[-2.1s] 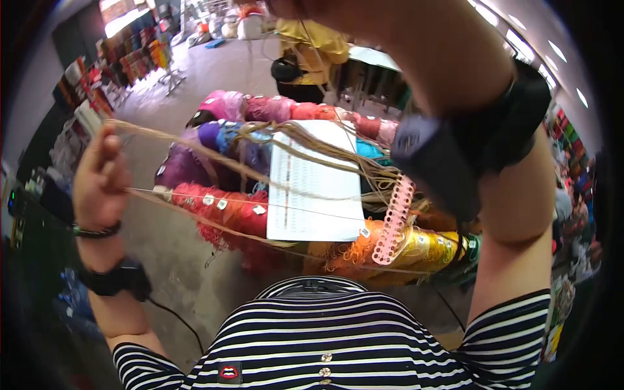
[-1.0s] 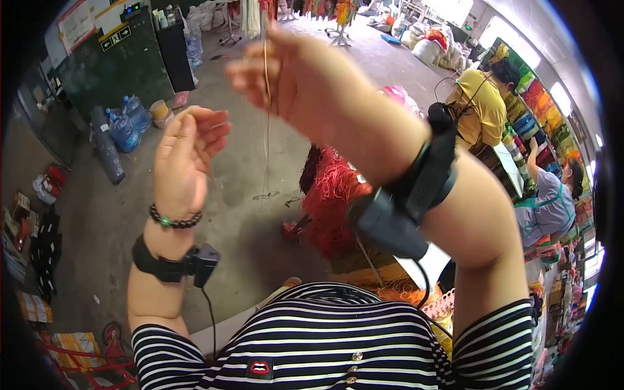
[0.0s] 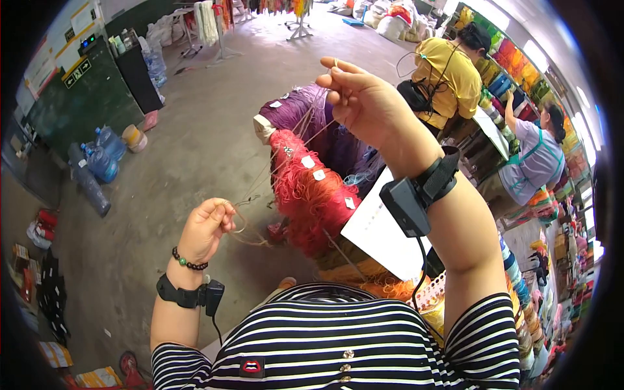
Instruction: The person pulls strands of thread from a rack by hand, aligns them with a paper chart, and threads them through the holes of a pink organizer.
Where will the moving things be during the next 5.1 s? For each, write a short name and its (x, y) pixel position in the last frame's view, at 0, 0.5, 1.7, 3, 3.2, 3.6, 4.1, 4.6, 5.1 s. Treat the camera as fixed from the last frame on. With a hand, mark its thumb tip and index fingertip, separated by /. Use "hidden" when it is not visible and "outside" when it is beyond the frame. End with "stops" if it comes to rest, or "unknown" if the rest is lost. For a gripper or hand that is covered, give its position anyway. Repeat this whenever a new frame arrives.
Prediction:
bunch of tan threads: (240, 216) (209, 223) (95, 243) (191, 240) (201, 209) (131, 226) (122, 227) (184, 214) (250, 130)
left hand: (220, 205)/(231, 210) (187, 213)/(195, 216) (81, 242)/(85, 243) (178, 198)/(192, 198) (177, 205)/(192, 212) (101, 219)/(112, 232) (92, 222)/(105, 229) (154, 234)/(164, 242) (191, 252)/(197, 255)
right hand: (335, 71)/(324, 63) (358, 68)/(343, 62) (447, 89)/(443, 87) (148, 167)/(140, 171) (207, 98)/(198, 103) (277, 125)/(272, 130) (247, 211)/(252, 209) (213, 193)/(217, 209) (328, 31)/(312, 40)

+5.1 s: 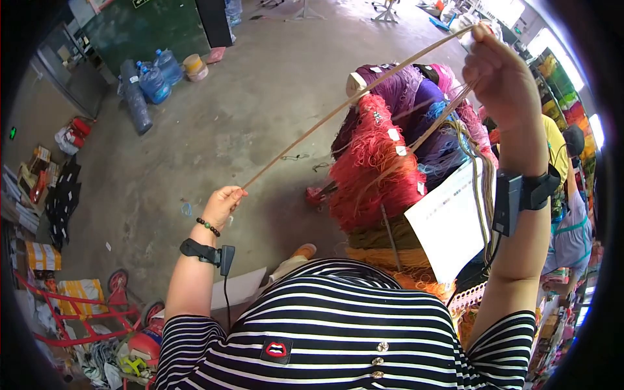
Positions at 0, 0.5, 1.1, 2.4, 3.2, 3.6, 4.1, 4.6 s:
bunch of tan threads: (375, 83) (437, 93) (383, 160) (369, 107) (327, 179) (355, 156) stops
left hand: (241, 190)/(245, 195) (200, 223)/(203, 227) (195, 211)/(199, 215) (288, 181)/(291, 184) (332, 145)/(344, 131) (367, 167)/(375, 142) (357, 158)/(371, 141) (365, 168)/(372, 141)
right hand: (488, 33)/(474, 32) (512, 61)/(511, 63) (401, 82)/(383, 82) (413, 44)/(393, 49) (364, 154)/(356, 150) (365, 158)/(357, 164) stops

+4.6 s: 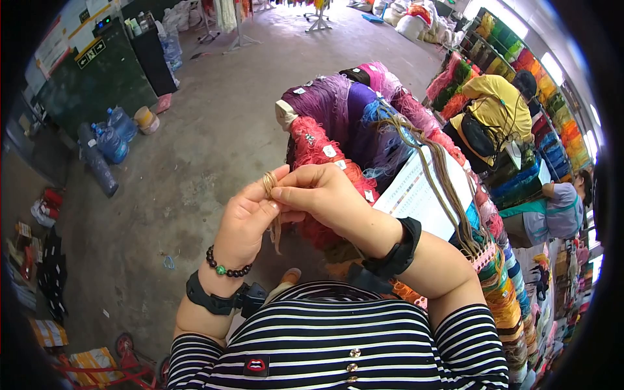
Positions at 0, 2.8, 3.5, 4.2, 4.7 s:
bunch of tan threads: (271, 193) hidden (282, 132) (186, 158) (202, 173)
left hand: (279, 198)/(287, 169) (478, 236)/(479, 238) (256, 103)/(263, 117) (170, 129)/(182, 136) (186, 148)/(190, 162)
right hand: (277, 188)/(273, 194) (506, 244)/(497, 242) (420, 158)/(405, 161) (288, 156)/(284, 164) (308, 175)/(312, 184)

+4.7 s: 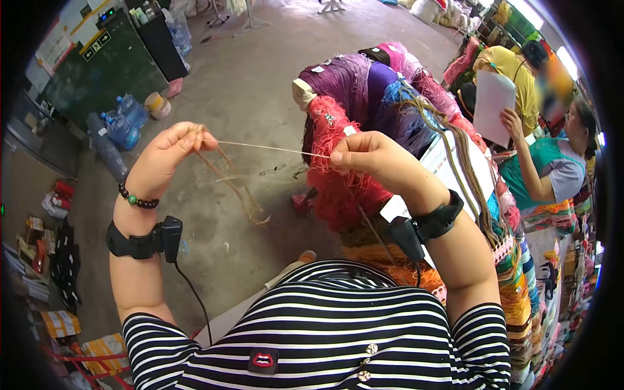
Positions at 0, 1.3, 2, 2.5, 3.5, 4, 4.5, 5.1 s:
bunch of tan threads: (215, 156) (362, 218) (543, 248) (520, 356) (504, 341) (493, 330) (492, 329) (489, 324)
pink thread organizer with holes: (441, 291) (441, 291) (441, 291) (441, 291) (472, 268) stops
left hand: (197, 129)/(201, 144) (373, 191)/(371, 205) (447, 237)/(440, 247) (470, 266)/(472, 261) (485, 259)/(486, 244) (490, 257)/(494, 245) (492, 257)/(496, 243) (487, 245)/(490, 233)
right hand: (332, 157)/(335, 167) (382, 205)/(376, 182) unknown

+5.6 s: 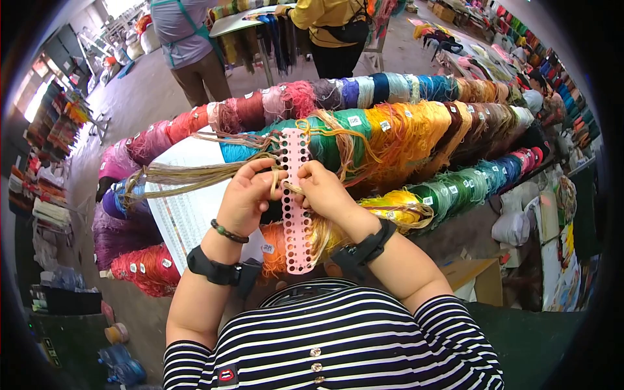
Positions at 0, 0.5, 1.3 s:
bunch of tan threads: (288, 186) (277, 187) (220, 193)
pink thread organizer with holes: (296, 202) (300, 200) (315, 199)
left hand: (271, 183)/(272, 163) (270, 189)/(269, 168) (153, 233)/(154, 227)
right hand: (301, 180)/(300, 178) (302, 184)/(301, 189) (319, 188)/(327, 182)

